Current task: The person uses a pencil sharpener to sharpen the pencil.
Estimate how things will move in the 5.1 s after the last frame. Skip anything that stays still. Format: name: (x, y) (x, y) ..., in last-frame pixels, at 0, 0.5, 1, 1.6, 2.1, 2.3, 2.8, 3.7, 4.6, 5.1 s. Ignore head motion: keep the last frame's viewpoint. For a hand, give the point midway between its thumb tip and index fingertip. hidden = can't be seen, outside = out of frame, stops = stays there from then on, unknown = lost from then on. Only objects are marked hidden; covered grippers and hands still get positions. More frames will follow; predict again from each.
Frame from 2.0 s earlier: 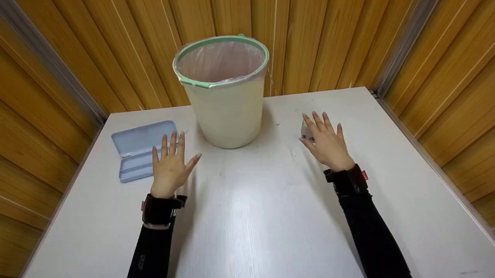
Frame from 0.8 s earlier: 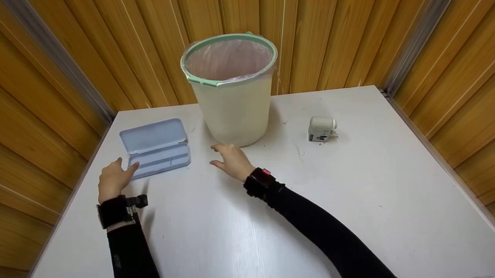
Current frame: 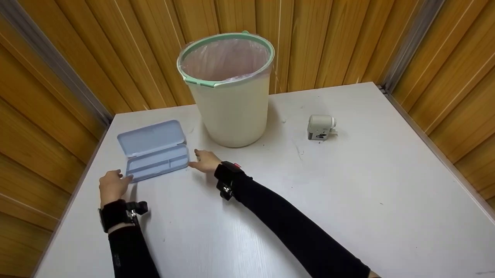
light blue pencil case: (155, 150) (155, 150) (155, 150) (162, 158) (173, 162) (178, 164) (195, 165) (237, 162) (245, 161) (244, 162)
left hand: (129, 176) (131, 178) (133, 179) (138, 182) (148, 186) (154, 187) (170, 187) (210, 181) (219, 173) (239, 182)
right hand: (196, 159) (190, 162) (195, 160) (197, 162) (211, 161) (216, 163) (230, 167) (274, 172) (279, 170) (279, 169)

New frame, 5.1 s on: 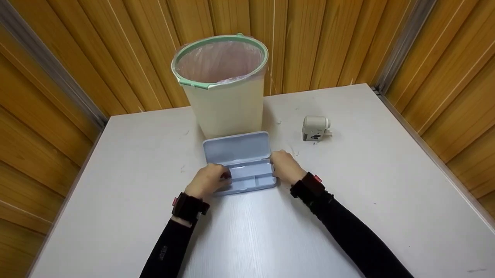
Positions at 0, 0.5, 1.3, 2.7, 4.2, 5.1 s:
white hand-crank pencil sharpener: (316, 128) (316, 128) (316, 128) (316, 128) (315, 131) (312, 159)
left hand: (234, 184) (232, 184) (228, 175) (227, 172) (227, 172) (231, 173)
right hand: (274, 170) (275, 171) (272, 170) (312, 127) (317, 129) (317, 157)

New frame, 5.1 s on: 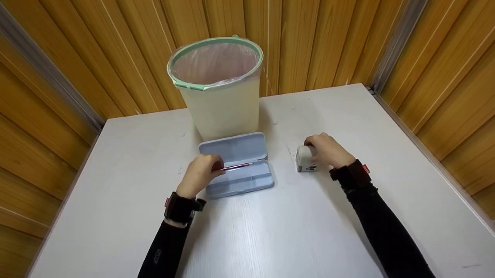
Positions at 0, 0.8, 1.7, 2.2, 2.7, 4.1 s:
red pencil: (230, 168) (260, 165) (275, 161) (277, 163) (277, 163) (273, 165)
left hand: (227, 174) (258, 171) (271, 167) (272, 168) (274, 167) (308, 163)
right hand: (313, 156) (313, 161) (312, 161) (307, 163) (306, 163) (320, 170)

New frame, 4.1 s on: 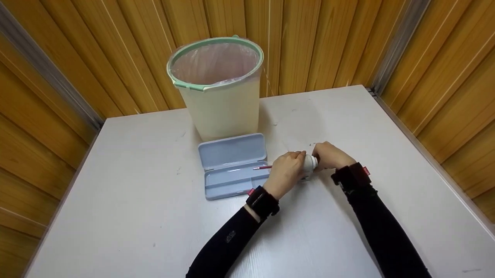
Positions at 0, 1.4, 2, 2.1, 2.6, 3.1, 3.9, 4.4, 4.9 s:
right hand: (320, 171) (321, 181) (328, 179) (327, 178) (327, 169) (319, 149) (318, 165) (320, 170) (319, 173)

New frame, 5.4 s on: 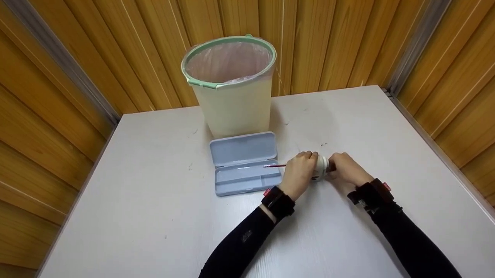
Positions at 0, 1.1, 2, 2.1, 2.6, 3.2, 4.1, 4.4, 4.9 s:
right hand: (331, 177) (333, 177) (337, 176) (338, 173) (337, 162) (338, 156) (331, 146) stops

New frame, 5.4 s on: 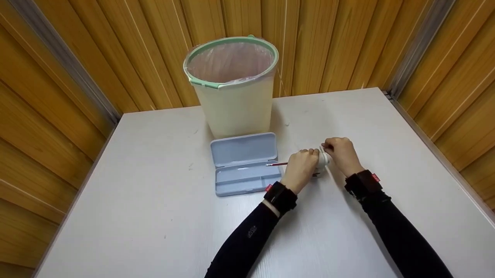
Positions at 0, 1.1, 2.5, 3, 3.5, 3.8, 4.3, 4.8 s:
right hand: (329, 150) (330, 167) (334, 180) (337, 178) (339, 170) (339, 165) (338, 158) (339, 156)

